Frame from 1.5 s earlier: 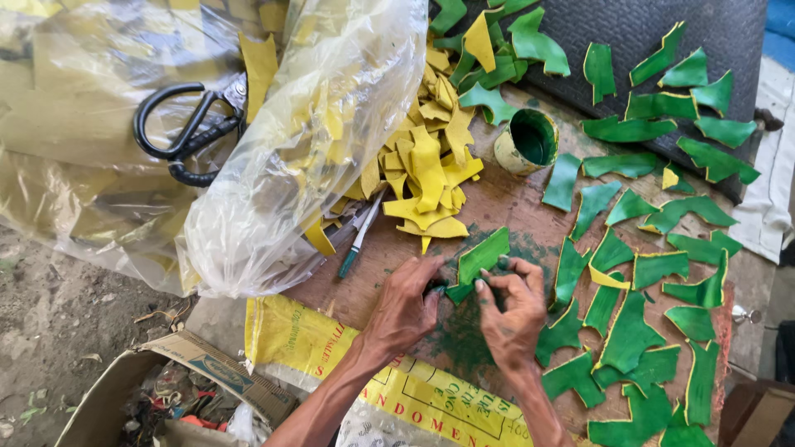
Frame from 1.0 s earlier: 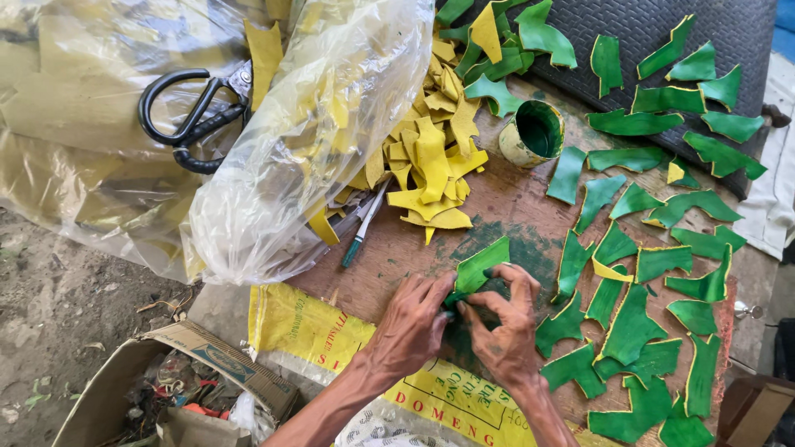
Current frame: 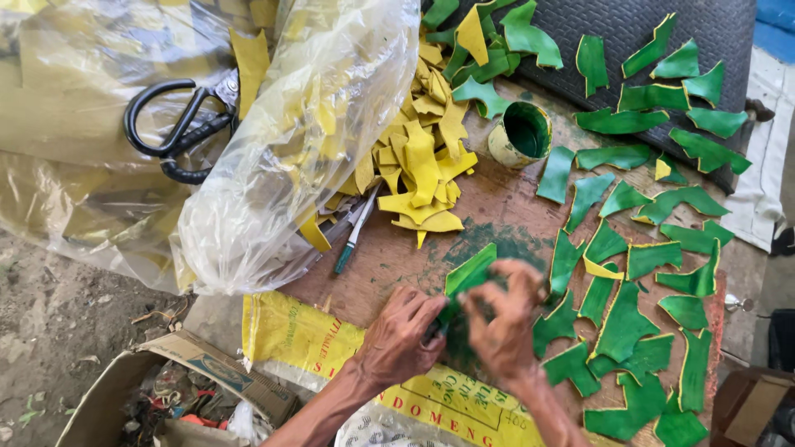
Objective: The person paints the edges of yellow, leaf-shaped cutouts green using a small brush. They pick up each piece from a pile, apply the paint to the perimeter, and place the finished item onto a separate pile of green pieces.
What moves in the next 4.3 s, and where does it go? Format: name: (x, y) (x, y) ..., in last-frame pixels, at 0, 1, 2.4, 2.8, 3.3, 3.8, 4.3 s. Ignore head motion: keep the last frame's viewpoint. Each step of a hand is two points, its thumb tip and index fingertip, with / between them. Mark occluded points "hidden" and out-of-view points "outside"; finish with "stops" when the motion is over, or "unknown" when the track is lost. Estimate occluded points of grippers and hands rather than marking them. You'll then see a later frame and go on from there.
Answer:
long green cutout with yellow edges: (468, 273) (464, 273) (457, 286) (469, 265) stops
small green-stained paint sponge: (461, 296) hidden hidden (459, 295) (442, 298) stops
left hand: (436, 337)/(444, 298) (439, 337)/(443, 311) (438, 329)/(442, 306) (426, 304)/(437, 286) (423, 292)/(434, 267) stops
right hand: (461, 302)/(473, 304) (455, 284)/(467, 287) (453, 277)/(463, 277) (456, 299)/(465, 293) (450, 309)/(462, 304) (452, 302)/(463, 299) (446, 299)/(458, 297)

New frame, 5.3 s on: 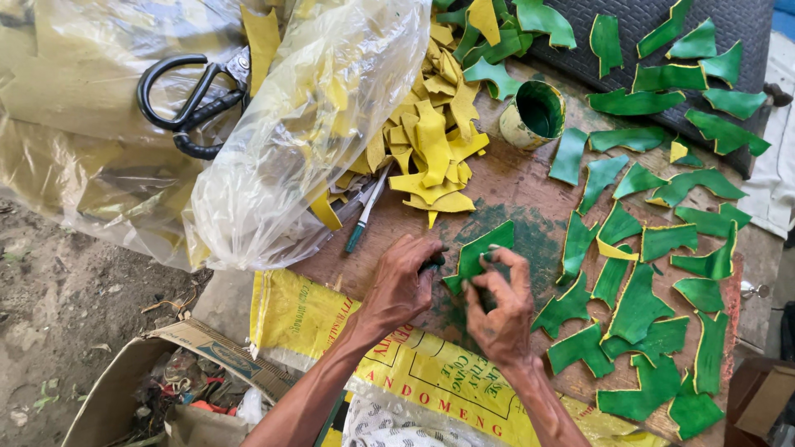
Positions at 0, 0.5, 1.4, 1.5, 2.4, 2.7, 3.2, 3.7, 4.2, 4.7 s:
small green-stained paint sponge: (466, 282) (473, 269) (475, 264) (469, 278) hidden hidden hidden hidden hidden (555, 220)
left hand: (429, 270)/(439, 247) (436, 293)/(444, 260) (446, 303)/(449, 253) (445, 300)/(448, 248) (449, 304)/(448, 256) (451, 304)/(450, 257) (449, 304)/(450, 260) stops
right hand: (465, 283)/(474, 280) (471, 270)/(475, 265) (475, 266)/(479, 260) (466, 285)/(475, 278) (481, 240)/(492, 246) (465, 251)/(478, 251) (463, 254)/(476, 254) (461, 268)/(475, 272) (491, 233)/(504, 240) (556, 228)/(572, 229)

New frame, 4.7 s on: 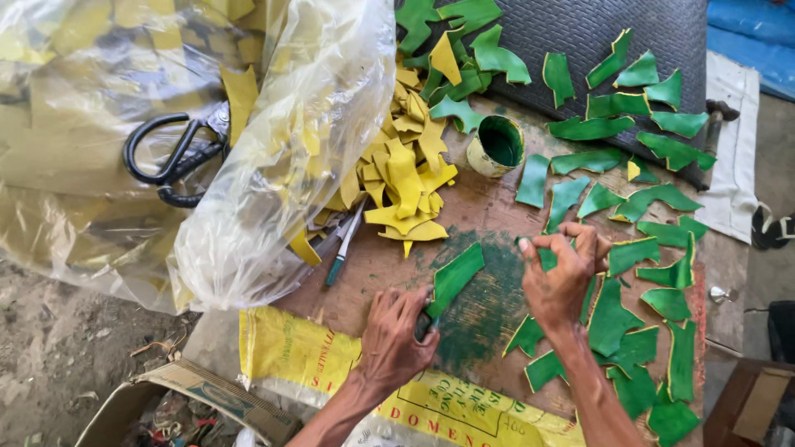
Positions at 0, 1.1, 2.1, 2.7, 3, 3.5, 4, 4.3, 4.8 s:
long green cutout with yellow edges: (456, 276) (621, 42) (603, 48) stops
small curved green cutout: (558, 78) hidden (546, 117) (475, 271) (468, 267) (470, 263) stops
small green-stained paint sponge: (520, 241) (558, 303) (577, 299) (546, 289) (481, 276) hidden hidden hidden hidden
left hand: (432, 330)/(429, 289) (590, 89)/(600, 57) (549, 91)/(556, 80) (474, 238)/(490, 225) (444, 295)/(449, 283) (450, 292)/(450, 280) (447, 294)/(446, 268) (442, 291)/(441, 256) (442, 293)/(442, 257)
right hand: (522, 248)/(537, 248) (560, 306)/(569, 297) (577, 307)/(587, 296) (545, 297)/(553, 287) (482, 280)/(488, 271) (475, 273)/(487, 271) (475, 272)/(485, 267) (465, 274)/(474, 267) (468, 266)/(477, 260)

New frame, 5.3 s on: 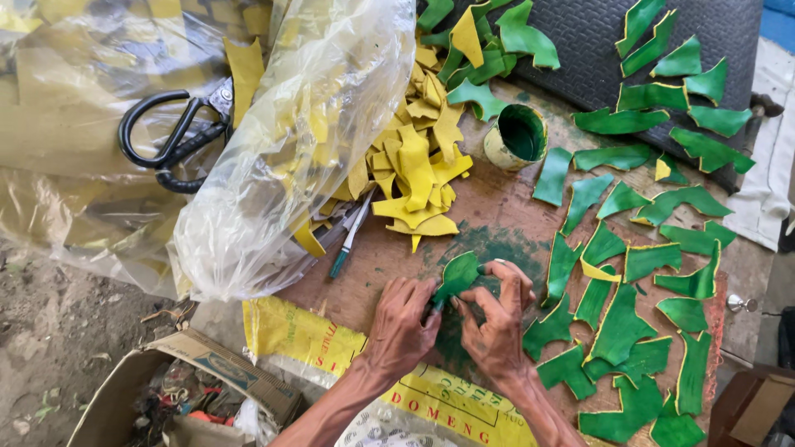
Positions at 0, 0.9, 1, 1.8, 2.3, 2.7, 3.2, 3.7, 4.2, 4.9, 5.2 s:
small curved green cutout: (457, 276) (452, 272) (450, 283) (453, 280) (464, 277) (677, 81) (622, 90) (608, 91) stops
wide zigzag green cutout: (524, 36) (524, 36) (524, 36) (524, 36) (524, 36) (524, 36) (524, 36) (524, 36) (527, 42) (513, 119) (479, 298)
small green-stained paint sponge: (455, 298) hidden hidden hidden (559, 240) (596, 253) (590, 264) (586, 267) (583, 268) (596, 290) (575, 287)
left hand: (434, 313)/(436, 282) (438, 311)/(429, 289) (438, 313)/(428, 292) (438, 313)/(428, 294) (440, 311)/(435, 290) (597, 129)/(608, 100) (571, 118)/(581, 101) (547, 91)/(558, 92) (542, 88)/(561, 79) (527, 87)/(519, 64) (500, 249)/(501, 194)
right hand: (457, 304)/(466, 299) (448, 282)/(459, 282) (467, 260)/(476, 264) (461, 274)/(470, 279) (561, 246)/(579, 247) (595, 259)/(614, 259) (589, 268)/(605, 267) (588, 269)/(604, 267) (584, 271)/(596, 269) (597, 293)/(615, 288) (575, 293)/(587, 286)

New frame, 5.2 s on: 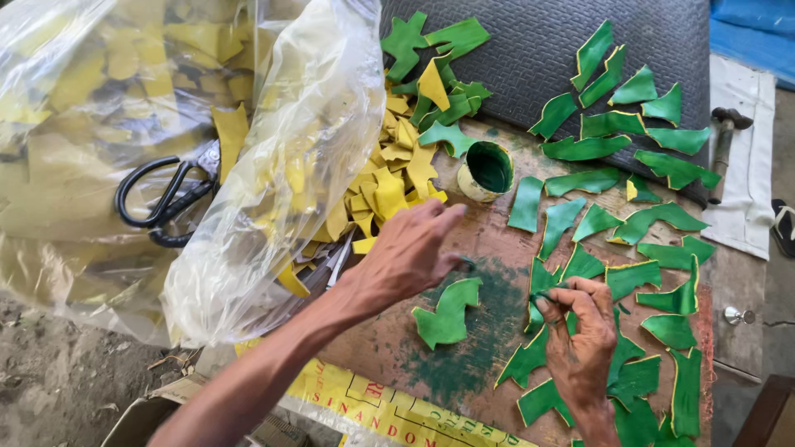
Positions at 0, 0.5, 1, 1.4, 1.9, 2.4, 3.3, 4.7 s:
wide zigzag green cutout: (447, 314) (441, 316) (443, 318) (446, 313) (445, 312) (445, 312) (423, 309) (411, 312)
small green-stained paint sponge: (540, 296) (507, 294) (502, 182) (490, 174) (491, 171) (492, 167) (434, 330) (403, 310)
left hand: (463, 264)/(459, 212) (398, 322)/(403, 306) (405, 328)/(406, 314) (409, 326)/(410, 312) (411, 325)/(413, 311) (409, 322)/(412, 308) (393, 320)/(395, 300) (379, 301)/(383, 288)
right hand: (540, 301)/(551, 294) (516, 295)/(513, 286) (504, 190)/(512, 180) (494, 181)/(491, 169) (493, 180)/(497, 170) (492, 173)/(498, 167) (440, 329)/(451, 330) (414, 313)/(411, 302)

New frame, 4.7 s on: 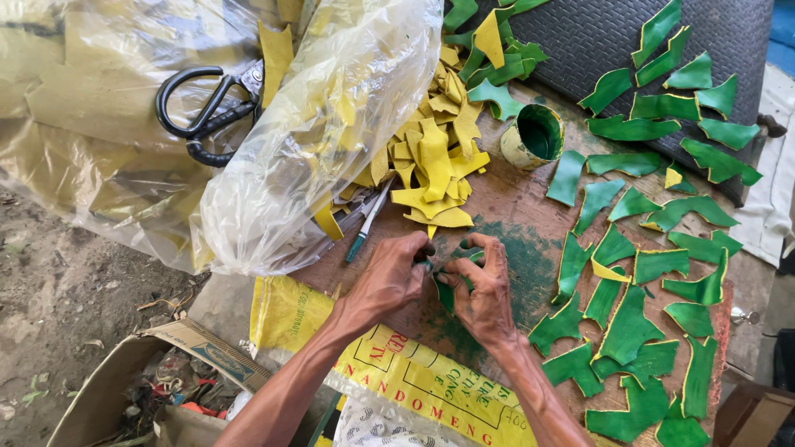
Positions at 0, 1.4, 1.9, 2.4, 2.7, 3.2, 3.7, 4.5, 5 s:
wide zigzag green cutout: (455, 276) (468, 281) (473, 284) (476, 284) (476, 286) (472, 285) (476, 284) (479, 269) (478, 268)
small green-stained paint sponge: (441, 276) (465, 290) (480, 314) (472, 307) (499, 257) (503, 255) (506, 252) (485, 293) (478, 275)
left hand: (422, 262)/(427, 250) (432, 285)/(445, 258) (428, 286)/(452, 277) (429, 289)/(455, 278) (429, 290)/(456, 280) (427, 292)/(455, 279) (427, 287)/(454, 279) (436, 280)/(454, 267) (435, 281)/(454, 258)
right hand: (451, 280)/(451, 268) (468, 294)/(478, 288) (483, 319)/(490, 309) (472, 309)/(482, 305) (494, 266)/(507, 263) (474, 268)/(487, 267) (498, 257)/(513, 255) (486, 296)/(497, 293) (473, 279)/(484, 282)

